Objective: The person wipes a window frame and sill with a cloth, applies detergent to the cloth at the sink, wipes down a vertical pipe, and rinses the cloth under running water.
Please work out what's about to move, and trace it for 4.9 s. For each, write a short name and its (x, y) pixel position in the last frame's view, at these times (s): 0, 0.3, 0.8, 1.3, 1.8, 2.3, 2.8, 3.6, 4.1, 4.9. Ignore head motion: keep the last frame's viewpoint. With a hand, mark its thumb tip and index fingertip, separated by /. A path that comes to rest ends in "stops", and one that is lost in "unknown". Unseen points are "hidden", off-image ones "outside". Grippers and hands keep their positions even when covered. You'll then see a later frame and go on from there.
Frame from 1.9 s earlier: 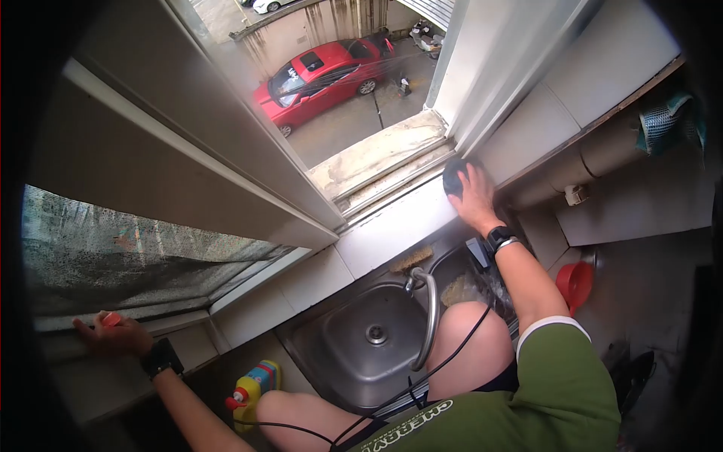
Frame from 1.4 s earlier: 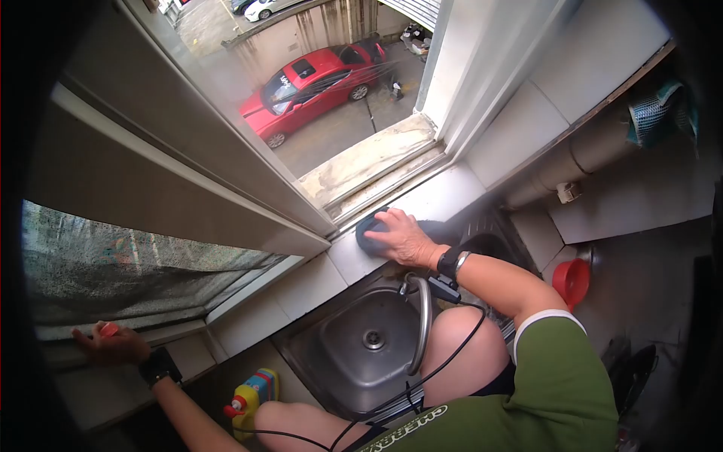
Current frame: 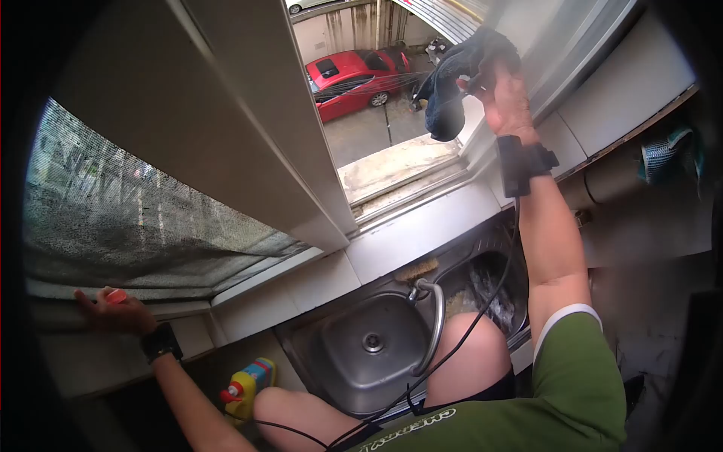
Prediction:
dark blue cloth: (461, 75) (489, 170) (431, 201) (381, 153) (394, 53) (488, 119) (425, 211) (345, 279) (408, 223) (415, 181)
right hand: (498, 51)/(483, 50) (503, 168)/(499, 158) (431, 219)/(430, 205) (382, 140)/(376, 137) (409, 30)/(402, 31) (538, 128)/(520, 119) (438, 241)/(425, 223) (362, 277)/(339, 284) (428, 223)/(407, 219) (416, 187)/(421, 184)

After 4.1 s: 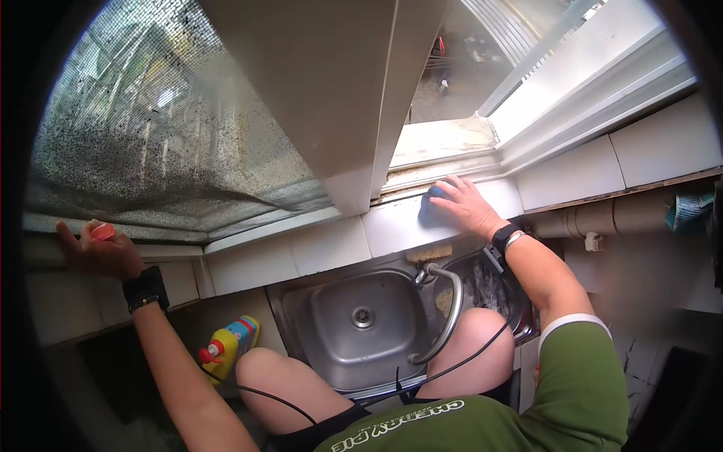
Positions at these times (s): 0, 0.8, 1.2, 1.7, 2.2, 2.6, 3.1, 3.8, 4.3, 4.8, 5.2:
dark blue cloth: (434, 203) (448, 163) (396, 175) (496, 137) (419, 156) (414, 155) (411, 161) (416, 159) (437, 161) (420, 163) (480, 151)
right hand: (454, 208)/(435, 199) (447, 169)/(453, 167) (405, 175)/(402, 175) (488, 162)/(487, 161) (397, 184)/(394, 177) (395, 185)/(392, 184) (395, 185)/(387, 182) (405, 186)/(399, 183) (435, 178)/(428, 176) (416, 194)/(410, 180) (471, 169)/(485, 163)

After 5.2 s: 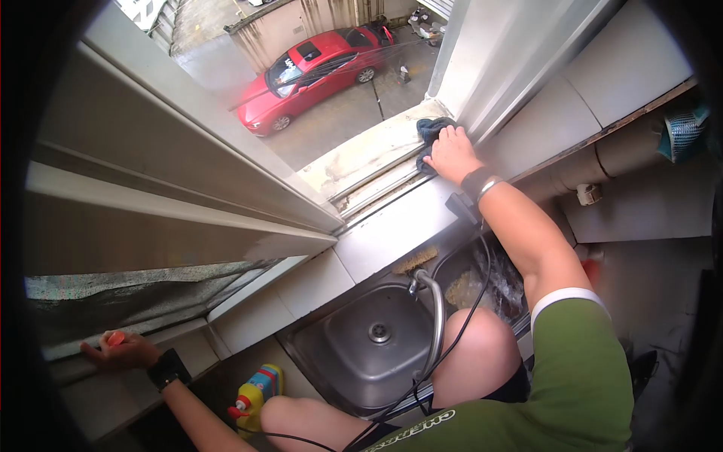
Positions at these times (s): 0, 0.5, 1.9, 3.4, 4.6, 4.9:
dark blue cloth: (433, 138) (433, 134) (338, 50) (435, 165) (410, 193) (414, 199)
red-handled screwdriver: (115, 338) (114, 340) (120, 338) (122, 347) (141, 355) (165, 370)
left hand: (103, 331)/(104, 331) (102, 331)/(102, 332) (106, 336)/(107, 332) (110, 340)/(106, 341) (135, 351)/(134, 349) (163, 366)/(161, 364)
right hand: (429, 161)/(442, 149) (424, 154)/(438, 153) (363, 22)/(334, 22) (431, 172)/(447, 167) (369, 224)/(373, 212) (410, 192)/(417, 183)

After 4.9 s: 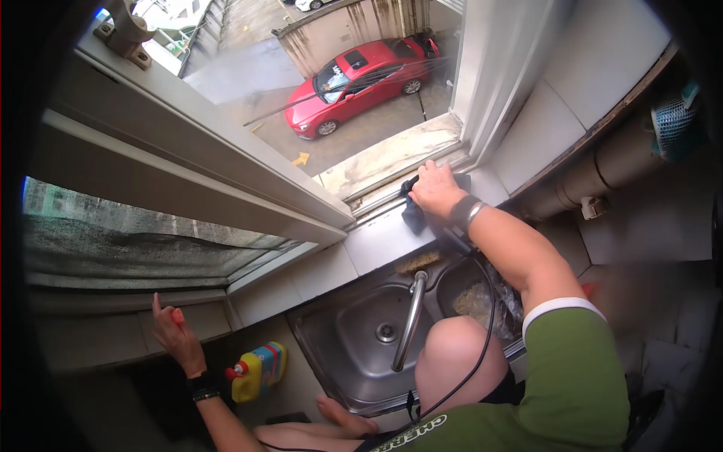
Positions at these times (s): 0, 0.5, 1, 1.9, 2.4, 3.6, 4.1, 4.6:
dark blue cloth: (418, 203) (447, 188) (450, 188) (456, 189) (382, 92) (432, 212) (467, 182) (397, 226)
red-handled screwdriver: (177, 316) (187, 321) (195, 318) (205, 313) (192, 330) (206, 310) (207, 315) (205, 318)
left hand: (177, 312)/(175, 311) (186, 318)/(185, 316) (193, 319)/(191, 310) (204, 316)/(202, 308) (192, 330)/(189, 326) (205, 312)/(203, 303) (205, 319)/(204, 307) (203, 321)/(202, 310)
right hand: (414, 197)/(423, 190) (446, 181)/(459, 172) (451, 174)/(464, 174) (457, 172)/(457, 166) (394, 75)/(382, 54) (433, 226)/(451, 202) (465, 187)/(482, 173) (399, 231)/(397, 223)

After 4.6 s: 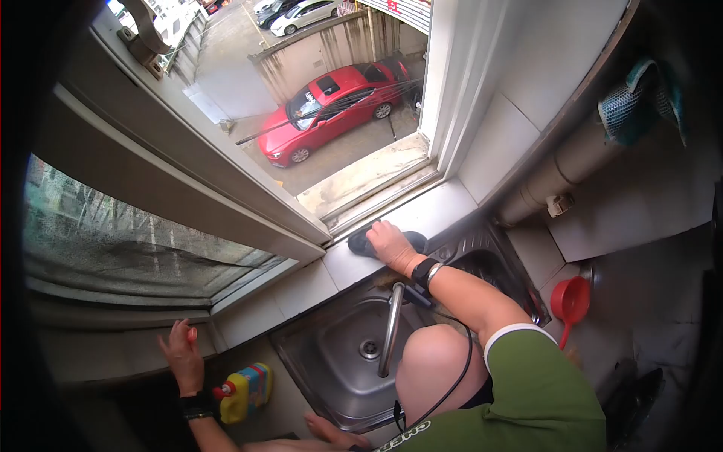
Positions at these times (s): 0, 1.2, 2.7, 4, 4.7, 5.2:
dark blue cloth: (373, 241) (349, 183) (198, 352) (230, 371) (223, 366) (244, 344)
red-handled screwdriver: (192, 334) (194, 322) (161, 351) (196, 352) (193, 349) (203, 369)
sliding mesh window screen: (124, 243) (124, 243) (58, 234) (310, 117) (235, 123) (235, 123)
left hand: (190, 337)/(189, 326) (207, 319)/(208, 303) (172, 336)/(173, 325) (215, 358)/(215, 343) (205, 349)/(205, 338) (221, 343)/(219, 319)
right hand: (375, 245)/(372, 237) (338, 189)/(328, 175) (186, 216)/(175, 171) (413, 126)/(418, 128) (233, 350)/(217, 308) (240, 321)/(239, 317)

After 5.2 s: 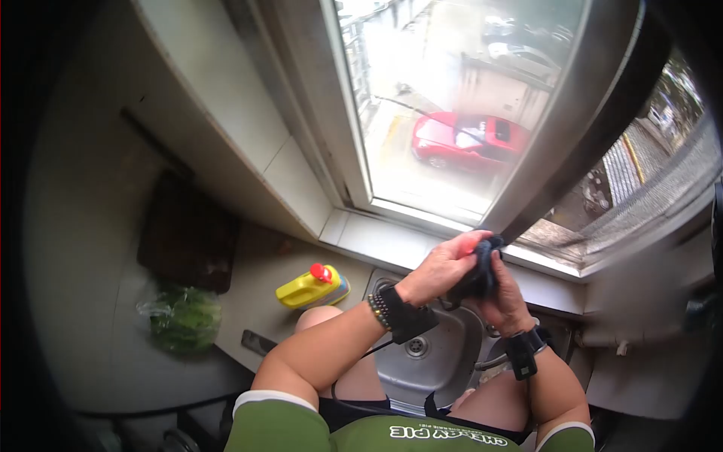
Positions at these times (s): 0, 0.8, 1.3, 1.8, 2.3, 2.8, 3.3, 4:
dark blue cloth: (479, 269) (515, 309) (522, 321) (517, 337) (510, 340) (559, 308) (477, 343) (419, 350)
red-handled screwdriver: (450, 257) (446, 299) (354, 285) (350, 316) (355, 332) (356, 333) (358, 348) (357, 344)
left hand: (479, 253)/(493, 237) (435, 304)/(447, 270) (346, 285)/(356, 271) (351, 316)/(358, 296) (356, 327)/(356, 312) (355, 329)/(356, 319) (357, 342)/(360, 332) (352, 343)/(354, 333)
right hand: (494, 252)/(477, 247) (493, 270)/(490, 265) (499, 291)/(504, 282) (494, 322)/(497, 311) (484, 329)/(484, 314) (541, 271)/(544, 267) (465, 307)/(470, 305) (534, 315)/(543, 308)

